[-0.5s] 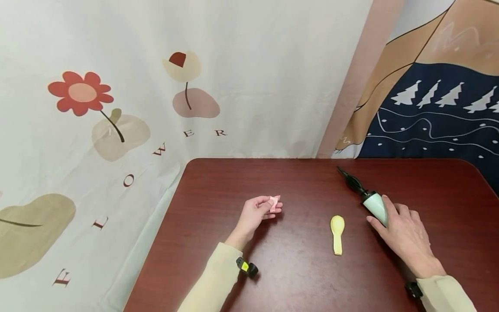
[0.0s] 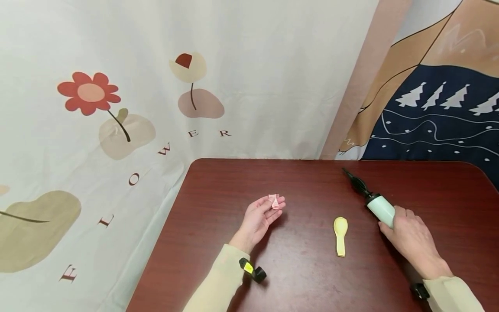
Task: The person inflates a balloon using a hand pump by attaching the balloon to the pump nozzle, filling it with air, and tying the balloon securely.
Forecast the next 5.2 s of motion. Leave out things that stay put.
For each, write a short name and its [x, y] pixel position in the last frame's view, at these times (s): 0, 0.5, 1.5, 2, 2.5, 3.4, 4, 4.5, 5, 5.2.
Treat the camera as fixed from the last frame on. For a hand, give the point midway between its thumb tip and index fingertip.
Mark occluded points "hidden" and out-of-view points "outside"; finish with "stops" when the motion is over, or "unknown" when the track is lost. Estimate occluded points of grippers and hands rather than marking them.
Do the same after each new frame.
pink balloon: [274, 201] [278, 194] [283, 182] [287, 184] [284, 182] [281, 178] [282, 179] [278, 182] [283, 175] [285, 177]
mint green hand pump: [382, 210] [370, 217] [338, 243] [337, 242] [330, 238] [325, 232] [328, 230] [333, 224] [332, 224] [328, 225]
left hand: [269, 197] [274, 191] [277, 178] [282, 180] [284, 182] [283, 181] [283, 181] [286, 187] [290, 185] [284, 180]
right hand: [384, 218] [365, 221] [333, 248] [330, 246] [323, 241] [319, 235] [322, 235] [331, 226] [328, 227] [324, 231]

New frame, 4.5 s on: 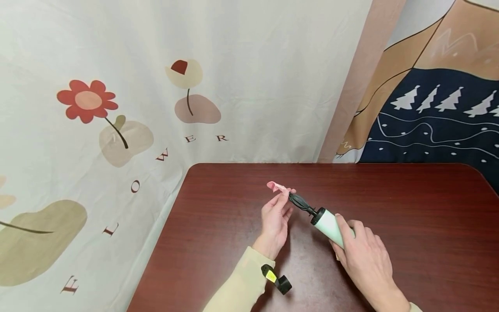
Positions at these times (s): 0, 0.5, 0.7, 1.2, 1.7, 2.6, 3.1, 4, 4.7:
pink balloon: [274, 186] [279, 179] [282, 181] [276, 183] [272, 185] [232, 174] [233, 173] [253, 164] [223, 151]
mint green hand pump: [331, 227] [330, 227] [326, 229] [320, 232] [317, 233] [312, 243] [315, 243] [303, 229] [312, 243]
left hand: [283, 190] [287, 188] [281, 184] [281, 187] [280, 191] [244, 182] [230, 173] [265, 182] [236, 168]
right hand: [328, 229] [325, 230] [322, 234] [315, 238] [310, 240] [315, 259] [318, 261] [300, 243] [313, 259]

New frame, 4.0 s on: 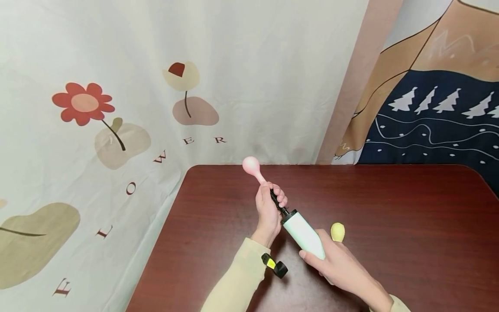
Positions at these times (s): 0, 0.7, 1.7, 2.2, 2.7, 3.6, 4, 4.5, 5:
pink balloon: [251, 166] [221, 153] [238, 151] [235, 150] [255, 157] [243, 150] [249, 155] [225, 144] [242, 153]
mint green hand pump: [301, 231] [310, 246] [299, 232] [306, 244] [296, 227] [306, 243] [296, 230] [302, 238] [301, 232]
left hand: [263, 184] [234, 170] [252, 172] [246, 169] [266, 182] [249, 173] [260, 178] [237, 163] [258, 175]
right hand: [298, 245] [311, 262] [297, 245] [305, 260] [293, 240] [303, 258] [293, 243] [302, 253] [298, 244]

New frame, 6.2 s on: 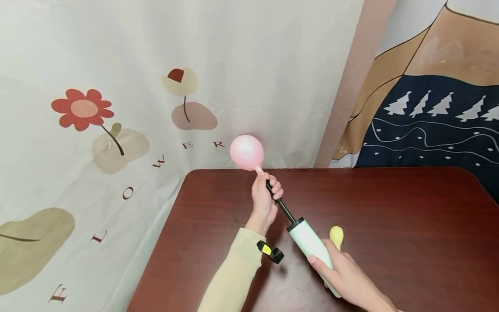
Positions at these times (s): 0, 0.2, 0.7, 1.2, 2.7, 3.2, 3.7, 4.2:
pink balloon: [246, 153] [256, 157] [237, 153] [243, 151] [233, 149] [248, 154] [248, 159] [220, 156]
mint green hand pump: [306, 240] [300, 230] [302, 248] [302, 245] [309, 254] [296, 231] [294, 231] [309, 254]
left hand: [263, 177] [269, 184] [251, 176] [257, 176] [245, 175] [262, 183] [261, 186] [236, 175]
right hand: [304, 253] [297, 241] [301, 261] [301, 259] [308, 271] [292, 244] [291, 246] [310, 270]

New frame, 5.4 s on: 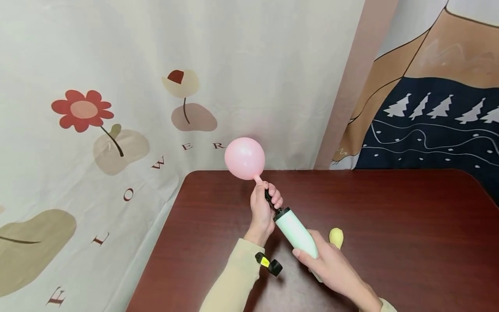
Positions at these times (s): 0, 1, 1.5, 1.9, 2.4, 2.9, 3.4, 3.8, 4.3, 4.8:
pink balloon: [245, 159] [229, 150] [249, 150] [245, 150] [223, 151] [246, 156] [251, 158] [235, 150] [224, 152] [248, 159]
mint green hand pump: [293, 230] [304, 245] [295, 227] [293, 225] [312, 252] [308, 248] [299, 230] [300, 234] [312, 254] [303, 240]
left hand: [260, 185] [245, 175] [266, 182] [262, 179] [241, 174] [261, 184] [268, 186] [252, 175] [241, 176] [262, 186]
right hand: [291, 244] [303, 260] [293, 240] [292, 238] [314, 267] [307, 260] [296, 241] [300, 246] [315, 268] [300, 251]

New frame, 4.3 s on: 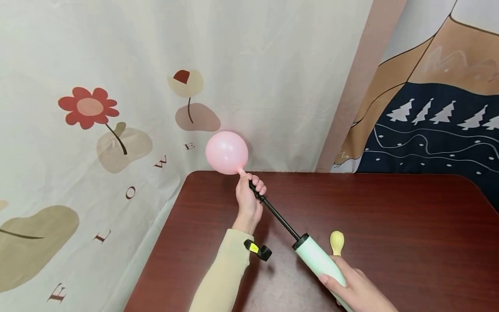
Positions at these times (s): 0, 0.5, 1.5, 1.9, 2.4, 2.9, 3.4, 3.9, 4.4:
pink balloon: [227, 153] [250, 159] [246, 160] [250, 164] [226, 163] [241, 168] [245, 175] [253, 174] [266, 172]
mint green hand pump: [313, 256] [305, 242] [298, 233] [301, 237] [315, 239] [343, 220] [385, 222] [391, 226] [391, 225]
left hand: [243, 177] [264, 187] [262, 185] [255, 181] [233, 177] [237, 187] [245, 195] [252, 197] [260, 200]
right hand: [316, 270] [302, 253] [297, 244] [299, 249] [315, 250] [342, 229] [387, 231] [396, 234] [350, 219]

